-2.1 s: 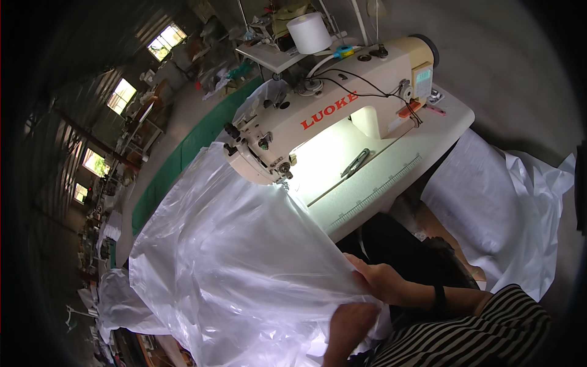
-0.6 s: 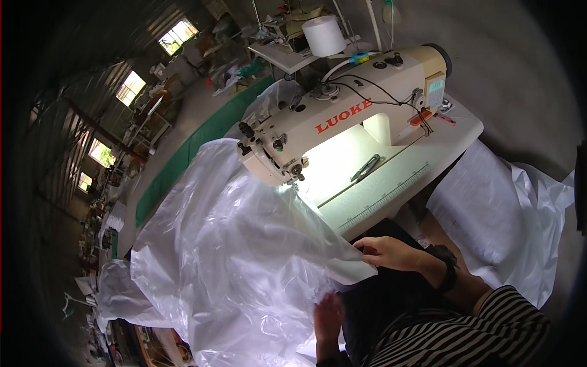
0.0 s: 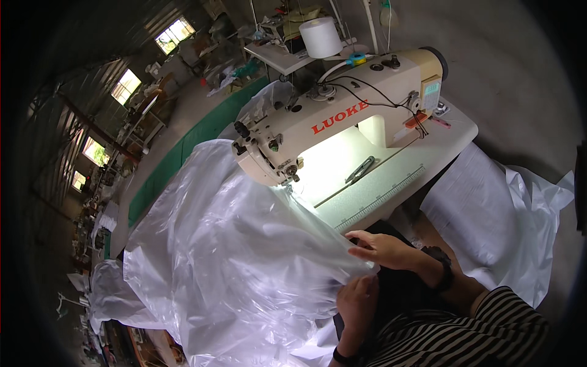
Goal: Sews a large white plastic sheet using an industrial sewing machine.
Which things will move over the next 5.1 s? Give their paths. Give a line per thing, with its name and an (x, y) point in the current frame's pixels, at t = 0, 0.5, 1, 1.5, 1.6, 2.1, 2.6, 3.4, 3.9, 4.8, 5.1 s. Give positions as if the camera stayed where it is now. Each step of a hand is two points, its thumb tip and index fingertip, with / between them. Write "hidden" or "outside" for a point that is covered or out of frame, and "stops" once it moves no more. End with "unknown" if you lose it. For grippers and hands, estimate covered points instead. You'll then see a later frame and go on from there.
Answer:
large white translucent plastic sheet: (234, 257) (230, 259) (215, 253) (214, 255) (211, 255) (212, 252) stops
left hand: (375, 283)/(373, 280) (242, 335)/(243, 318) (192, 287)/(182, 287) (271, 318)/(268, 301) (272, 288)/(259, 264) (313, 256)/(307, 245) (284, 216)/(280, 215) (261, 242)/(262, 227) (300, 224)/(299, 219) (313, 236)/(303, 223) (315, 238)/(313, 230)
right hand: (354, 255)/(352, 237) (349, 263)/(340, 245) (318, 227)/(308, 212) (314, 224)/(310, 214) (314, 223)/(312, 218) (315, 226)/(315, 219) (313, 224)/(314, 211) (307, 218)/(306, 210) (312, 223)/(317, 218) (325, 228)/(321, 222) (326, 230)/(321, 224)

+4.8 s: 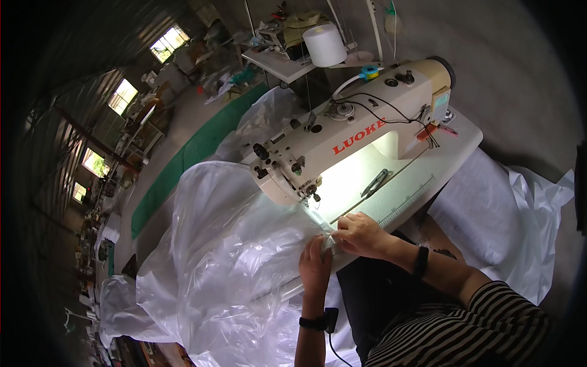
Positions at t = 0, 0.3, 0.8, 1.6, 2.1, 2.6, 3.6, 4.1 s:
left hand: (330, 249)/(320, 237) (333, 251)/(331, 244) (335, 249)/(333, 242) (330, 247)/(327, 239) (319, 241)/(319, 238) (309, 226)/(307, 226) (310, 224)/(309, 221) (301, 220)/(303, 212)
right hand: (342, 241)/(338, 236) (343, 243)/(338, 238) (342, 239)/(344, 236) (336, 238)/(335, 236) (329, 235)/(331, 233) (317, 220)/(321, 218) (325, 220)/(325, 219) (319, 212)/(317, 209)

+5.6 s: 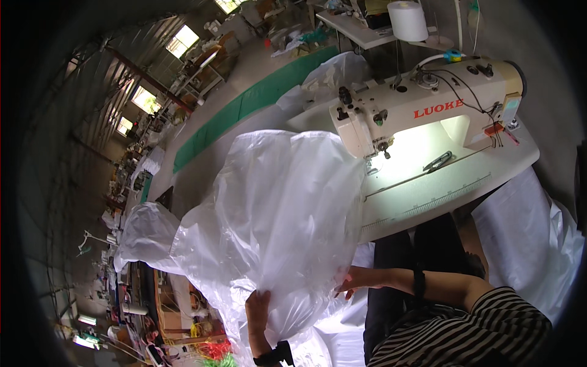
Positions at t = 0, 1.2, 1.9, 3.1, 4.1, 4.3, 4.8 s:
large white translucent plastic sheet: (268, 234) (279, 239) (295, 241) (301, 236) (302, 231) (296, 233) (279, 245)
left hand: (268, 292)/(265, 293) (312, 286)/(299, 270) (354, 243)/(347, 219) (388, 219)/(387, 203) (307, 238)/(297, 217) (279, 271)/(260, 255) (342, 318)/(330, 307)
right hand: (336, 289)/(328, 281) (364, 291)/(359, 290) (407, 277)/(402, 274) (412, 255)/(410, 229) (387, 211)/(385, 196) (392, 249)/(385, 242) (338, 277)/(330, 271)

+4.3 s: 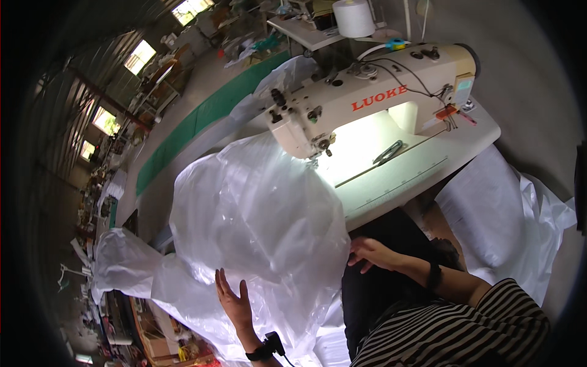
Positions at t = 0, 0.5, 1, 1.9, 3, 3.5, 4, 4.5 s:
large white translucent plastic sheet: (252, 243) (237, 257) (237, 261) (260, 259) (268, 251) (257, 230) (249, 224) (254, 232)
left hand: (242, 283)/(221, 269) (315, 322)/(301, 313) (268, 309)/(268, 303) (395, 334)/(395, 329) (354, 276)/(348, 267) (277, 218)/(264, 203) (267, 196)/(255, 183) (245, 248)/(229, 235)
right hand: (352, 247)/(344, 241) (299, 282)/(291, 277) (344, 281)/(346, 281) (372, 258)/(369, 242) (381, 266)/(373, 243) (352, 239)/(344, 218) (340, 215)/(337, 202) (338, 277)/(335, 258)

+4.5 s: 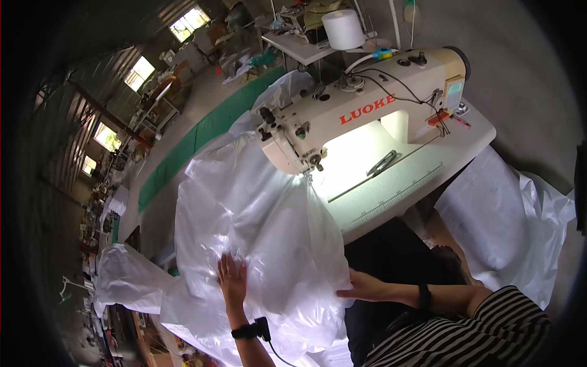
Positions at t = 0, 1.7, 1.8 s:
large white translucent plastic sheet: (252, 248) (256, 263) (256, 262)
left hand: (244, 264)/(228, 252) (390, 328)/(383, 317) (387, 326)/(379, 312)
right hand: (336, 290)/(333, 271) (373, 291)/(373, 273) (372, 291)/(373, 275)

